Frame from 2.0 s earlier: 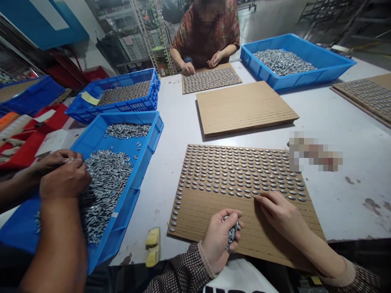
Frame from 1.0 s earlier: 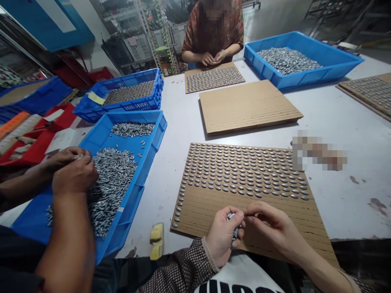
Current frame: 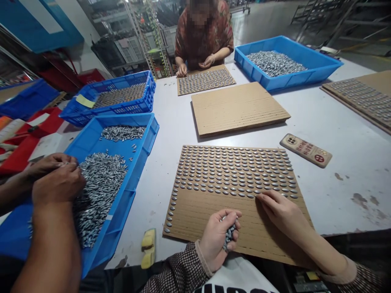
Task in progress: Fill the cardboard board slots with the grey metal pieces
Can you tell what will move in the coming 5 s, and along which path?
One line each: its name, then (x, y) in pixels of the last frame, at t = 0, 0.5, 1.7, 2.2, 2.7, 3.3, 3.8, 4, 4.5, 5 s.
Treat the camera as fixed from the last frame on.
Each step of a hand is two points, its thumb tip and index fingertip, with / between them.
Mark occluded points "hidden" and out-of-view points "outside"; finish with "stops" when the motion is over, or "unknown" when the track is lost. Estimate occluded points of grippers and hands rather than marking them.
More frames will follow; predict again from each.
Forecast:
handful of grey metal pieces: (229, 233) (231, 232) (235, 234) (237, 237) (238, 235) (244, 237) (247, 239) (249, 239) (249, 237) (247, 234)
grey oval metal piece: hidden hidden (245, 221) (267, 197) stops
grey oval metal piece: hidden hidden hidden hidden hidden (252, 217) (277, 200) (275, 197) stops
left hand: (236, 212)/(238, 215) (237, 214)/(236, 215) (244, 217)/(246, 223) (246, 226)/(244, 219) (246, 222)/(243, 217) (256, 220)/(249, 222) (255, 226)/(253, 220) (260, 226)/(253, 220) (259, 222)/(252, 220) (254, 214)/(251, 218)
right hand: (265, 200)/(257, 198) (256, 215)/(250, 210) (251, 227)/(241, 215) (277, 204)/(270, 200) (275, 203)/(266, 199) (261, 224)/(252, 219) (286, 206)/(278, 202) stops

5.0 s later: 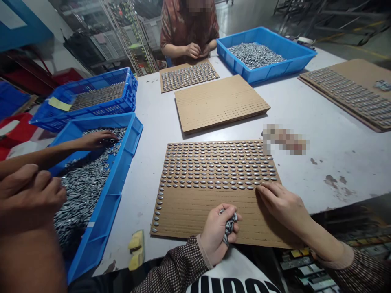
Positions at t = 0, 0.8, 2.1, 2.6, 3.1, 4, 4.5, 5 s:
handful of grey metal pieces: (229, 226) (217, 216) (233, 230) (233, 226) (235, 228) (232, 228) (212, 231) (172, 233)
grey oval metal piece: (257, 187) (263, 201) hidden hidden hidden hidden hidden hidden
grey oval metal piece: hidden hidden hidden (245, 211) (273, 193) (293, 183) hidden hidden
grey oval metal piece: hidden hidden hidden hidden hidden hidden (223, 218) (180, 221)
left hand: (235, 207)/(233, 210) (221, 198)/(227, 203) (239, 208)/(241, 213) (244, 212)/(240, 213) (240, 214)/(243, 211) (241, 213)/(237, 211) (219, 211)/(219, 217) (176, 217)/(180, 221)
right hand: (265, 195)/(256, 191) (266, 204)/(263, 200) (246, 216)/(238, 211) (250, 211)/(246, 214) (278, 201)/(271, 196) (297, 191)/(289, 186) (229, 223)/(223, 220) (183, 225)/(178, 219)

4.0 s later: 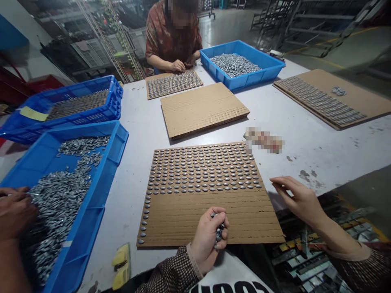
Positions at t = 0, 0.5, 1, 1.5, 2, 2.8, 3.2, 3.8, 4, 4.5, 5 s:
handful of grey metal pieces: (219, 230) (198, 236) (159, 244) (146, 245) (144, 248) (142, 258) (145, 256) (152, 249) (151, 245) (154, 249) (151, 249)
grey oval metal piece: hidden (208, 222) (166, 230) (154, 232) (149, 233) (153, 205) hidden hidden hidden hidden hidden
grey oval metal piece: hidden hidden hidden hidden hidden hidden hidden (156, 230) (158, 234) (161, 204) (163, 202)
left hand: (226, 215)/(223, 213) (204, 215)/(205, 221) (162, 226)/(167, 230) (150, 229)/(156, 231) (146, 228)/(152, 231) (143, 238)/(150, 235) (144, 238)/(155, 228) (152, 230)/(159, 234) (154, 229)/(159, 233) (154, 234)/(160, 228) (152, 230)/(160, 232)
right hand: (275, 188)/(268, 184) (214, 226)/(208, 223) (169, 233)/(164, 228) (155, 234)/(156, 234) (156, 235)/(147, 234) (155, 207)/(154, 208) (153, 215)/(152, 213) (158, 231)/(158, 231) (158, 235)/(159, 236) (168, 207)/(162, 205) (169, 207)/(163, 205)

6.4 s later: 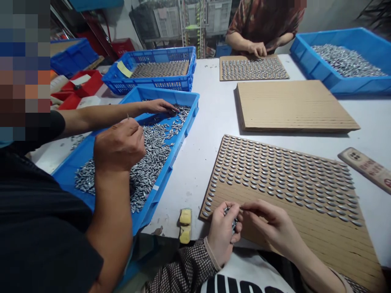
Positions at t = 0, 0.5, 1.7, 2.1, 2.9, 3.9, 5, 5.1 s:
handful of grey metal pieces: (232, 221) (234, 220) (230, 219) (235, 218) (236, 211) (237, 217) (244, 215) (244, 216)
grey oval metal piece: (241, 209) (236, 189) hidden hidden hidden hidden hidden hidden
grey oval metal piece: hidden hidden (242, 209) (247, 211) (246, 205) (244, 188) hidden hidden
left hand: (238, 204)/(238, 210) (233, 203)/(237, 203) (241, 208)/(240, 206) (245, 206)/(244, 206) (245, 199)/(241, 203) (241, 200)/(244, 201) (254, 203)/(252, 209) (252, 203)/(251, 208)
right hand: (248, 212)/(242, 211) (244, 194)/(236, 190) (249, 208)/(243, 206) (253, 214)/(247, 213) (253, 208)/(247, 209) (252, 195)/(243, 191) (263, 211)/(254, 208) (266, 211)/(256, 206)

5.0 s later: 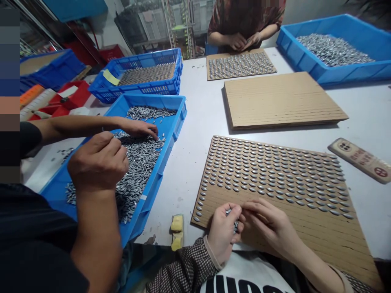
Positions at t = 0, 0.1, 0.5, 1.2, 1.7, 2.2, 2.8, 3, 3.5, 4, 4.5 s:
handful of grey metal pieces: (233, 220) (233, 220) (235, 223) (235, 217) (240, 211) (240, 220) (246, 218) (250, 221) (252, 217) (251, 222) (253, 225)
grey oval metal piece: hidden (242, 209) (243, 191) hidden hidden hidden hidden hidden hidden hidden hidden
grey oval metal piece: hidden hidden hidden (247, 211) (256, 210) (252, 193) hidden hidden hidden hidden hidden
grey oval metal piece: hidden hidden hidden hidden hidden hidden hidden hidden (267, 210) (261, 195) hidden
left hand: (242, 206)/(241, 212) (240, 206)/(241, 211) (238, 209)/(237, 207) (244, 205)/(239, 210) (253, 205)/(247, 204) (245, 206)/(242, 204) (251, 204)/(248, 207) (255, 204)/(254, 210) (264, 208)/(260, 213) (256, 207)/(255, 205) (261, 205)/(263, 213)
right hand: (252, 214)/(242, 211) (254, 213)/(244, 209) (252, 199)/(242, 194) (249, 215)/(244, 215) (259, 211)/(253, 209) (262, 202)/(250, 196) (256, 214)/(248, 214) (260, 212)/(254, 213) (275, 214)/(267, 213) (274, 204)/(260, 198) (274, 213)/(266, 205)

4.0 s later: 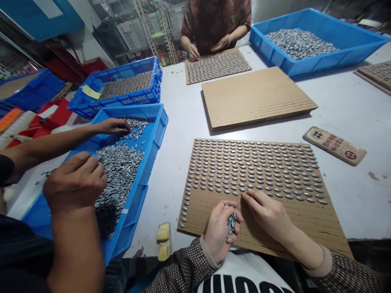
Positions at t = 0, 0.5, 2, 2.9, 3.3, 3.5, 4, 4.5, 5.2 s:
handful of grey metal pieces: (231, 223) (232, 227) (231, 227) (239, 231) (246, 234) (246, 231) (249, 231) (249, 227) (258, 226)
grey oval metal piece: hidden (242, 208) (252, 196) hidden hidden hidden hidden hidden hidden
grey oval metal piece: hidden hidden hidden hidden hidden (260, 218) (266, 202) (260, 196) hidden
left hand: (234, 208)/(235, 205) (238, 206)/(242, 213) (230, 206)/(236, 212) (243, 213)/(249, 218) (256, 217)/(254, 221) (262, 221)/(255, 223) (253, 216)/(258, 214) (256, 212)/(254, 215) (270, 215)/(264, 220)
right hand: (254, 202)/(242, 197) (251, 211)/(243, 205) (262, 203)/(253, 200) (256, 218)/(246, 210) (264, 224)/(254, 221) (268, 221)/(262, 222) (274, 209)/(265, 205) (272, 204)/(261, 199) (276, 221)/(271, 223)

